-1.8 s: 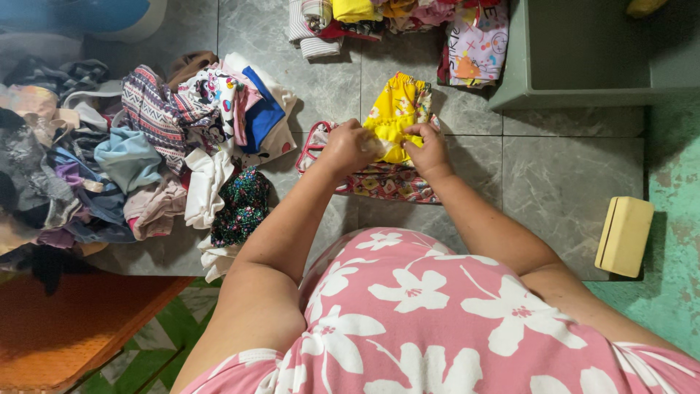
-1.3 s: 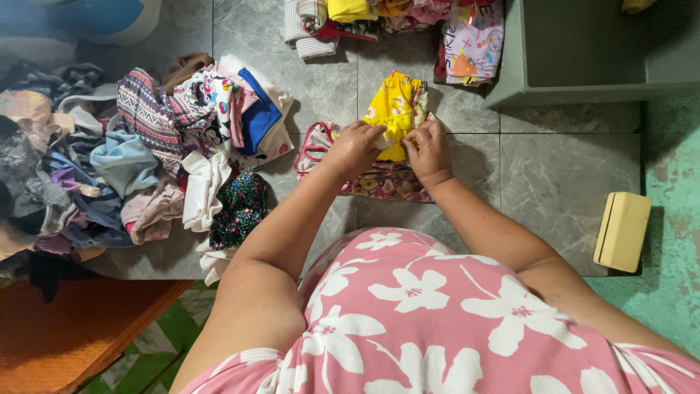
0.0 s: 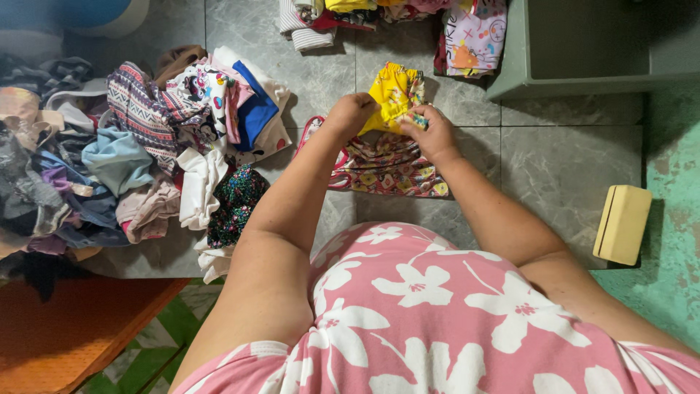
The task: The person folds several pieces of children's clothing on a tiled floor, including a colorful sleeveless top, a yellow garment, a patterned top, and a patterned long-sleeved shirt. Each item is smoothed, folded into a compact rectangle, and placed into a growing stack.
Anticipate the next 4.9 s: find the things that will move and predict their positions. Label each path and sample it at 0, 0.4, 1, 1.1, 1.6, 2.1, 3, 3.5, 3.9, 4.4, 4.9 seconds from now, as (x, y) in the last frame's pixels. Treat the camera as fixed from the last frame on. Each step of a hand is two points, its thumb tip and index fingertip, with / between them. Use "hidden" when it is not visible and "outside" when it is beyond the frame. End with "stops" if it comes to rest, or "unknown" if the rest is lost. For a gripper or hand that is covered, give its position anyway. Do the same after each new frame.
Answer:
yellow floral garment: (394, 98) (395, 97) (392, 98) (392, 98) (391, 88) (390, 102) (391, 96) (394, 96) (394, 89) (395, 72) (409, 77)
left hand: (379, 108)/(375, 104) (375, 109)/(370, 100) (377, 105)/(368, 101) (377, 101)/(368, 99) (374, 97)/(373, 98) (386, 95)/(386, 82) (396, 80)/(389, 69) (395, 76)/(389, 70) (401, 86)/(392, 75) (399, 80)/(393, 71) (404, 86)/(382, 57)
right hand: (403, 125)/(412, 113) (409, 113)/(414, 106) (401, 138)/(392, 119) (402, 128)/(390, 112) (399, 102)/(405, 87) (404, 106)/(395, 98) (402, 103)/(407, 106) (404, 115)/(407, 91) (408, 110)/(411, 88) (408, 96)/(412, 77) (417, 69)/(414, 62)

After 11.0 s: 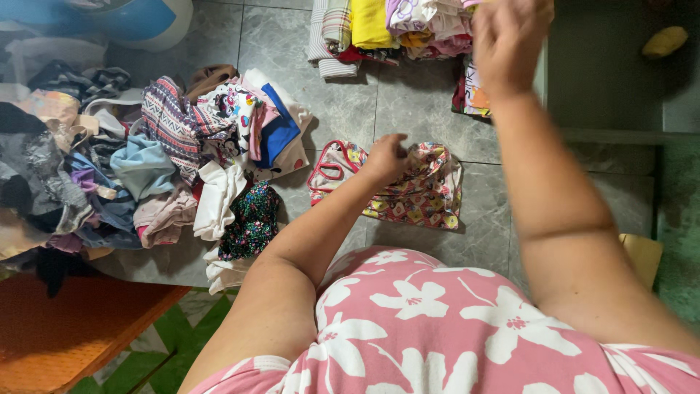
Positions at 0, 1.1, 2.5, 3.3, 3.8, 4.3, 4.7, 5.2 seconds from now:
patterned sleeveless top with red trim: (394, 190) (395, 146) (392, 168) (434, 61) (383, 123) (390, 133) (391, 130) (392, 144)
left hand: (413, 160)/(406, 139) (347, 104)/(348, 93) (367, 126)/(356, 118) (348, 62)/(351, 51) (336, 161)/(339, 154) (357, 183)/(359, 176) (357, 164)/(353, 163) (362, 176)/(356, 174)
right hand: (481, 15)/(484, 19) (459, 110)/(472, 84) (448, 126)/(461, 123) (511, 76)/(521, 45) (446, 177)/(439, 170) (455, 187)/(453, 177) (458, 158)/(461, 152) (457, 173)/(465, 167)

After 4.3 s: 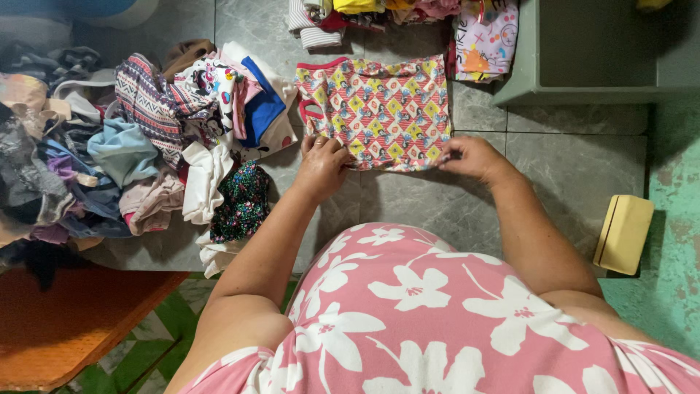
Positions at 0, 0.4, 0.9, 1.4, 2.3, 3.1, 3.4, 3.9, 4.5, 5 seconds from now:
patterned sleeveless top with red trim: (376, 114) (377, 111) (378, 126) (378, 127) (388, 131) (387, 141) (387, 142) (390, 135) stops
left hand: (344, 167)/(346, 160) (343, 148)/(340, 147) (349, 160)/(343, 158) (328, 170)/(330, 161) (358, 93)/(364, 85) (361, 145)/(357, 139) (322, 119)/(324, 93) (331, 107)/(327, 105) (324, 155)/(321, 145) (396, 167)/(390, 127)
right hand: (445, 167)/(442, 157) (447, 138)/(450, 132) (446, 153)/(454, 146) (445, 148)/(453, 143) (443, 92)/(442, 85) (450, 139)/(450, 135) (444, 134)/(461, 124) (459, 129)/(474, 128) (454, 126)/(474, 131) (457, 118)/(472, 117)

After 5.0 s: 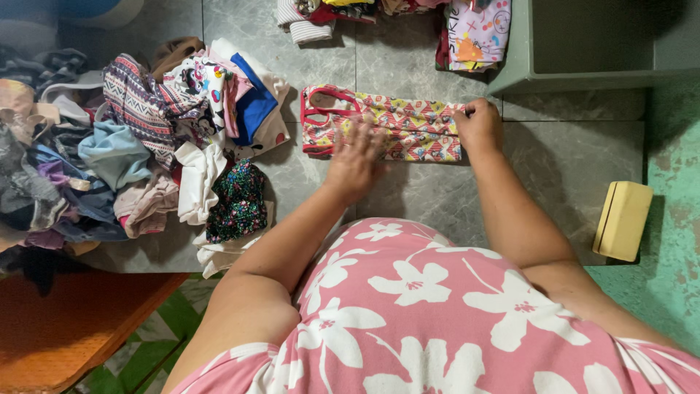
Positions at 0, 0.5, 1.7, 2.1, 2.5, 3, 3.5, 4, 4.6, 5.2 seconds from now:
patterned sleeveless top with red trim: (383, 128) (383, 128) (381, 134) (380, 135) (379, 134) (375, 129) (369, 121) (361, 120) (360, 119) (352, 118)
left hand: (392, 164)/(385, 123) (397, 195)/(399, 150) (376, 167)/(345, 107) (372, 167)/(344, 107) (373, 168)/(343, 108) (363, 166)/(342, 98) (364, 150)/(359, 95) (403, 187)/(402, 182) (386, 163)/(382, 158) (375, 164)/(373, 161)
right hand: (453, 113)/(467, 111) (458, 101)/(476, 98) (442, 130)/(459, 110) (442, 132)/(457, 112) (442, 130)/(456, 111) (439, 133)/(453, 122) (426, 139)/(437, 135) (431, 141)/(432, 133) (436, 135)/(428, 128) (412, 134)/(417, 125)

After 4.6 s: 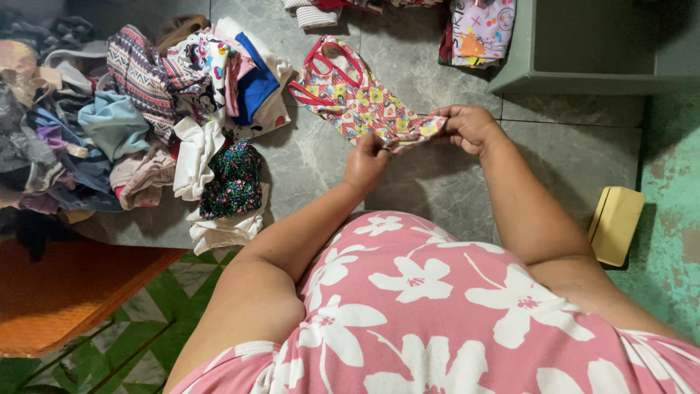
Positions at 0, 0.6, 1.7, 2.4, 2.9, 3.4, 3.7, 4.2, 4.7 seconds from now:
patterned sleeveless top with red trim: (363, 104) (355, 102) (370, 101) (383, 110) (383, 103) (382, 101) (381, 98) (378, 97) (383, 100)
left hand: (387, 150)/(383, 144) (376, 150)/(374, 147) (382, 170)/(386, 159) (373, 188)/(380, 172) (367, 139)/(361, 134) (364, 141)/(362, 135) (370, 159)/(372, 146) (363, 161)/(363, 134) (367, 152)/(367, 145)
right hand: (439, 124)/(431, 116) (415, 122)/(421, 113) (430, 141)/(424, 134) (428, 163)/(421, 155) (417, 124)/(422, 116) (413, 133)/(423, 130) (418, 140)/(419, 128) (417, 146)/(408, 127) (422, 134)/(419, 130)

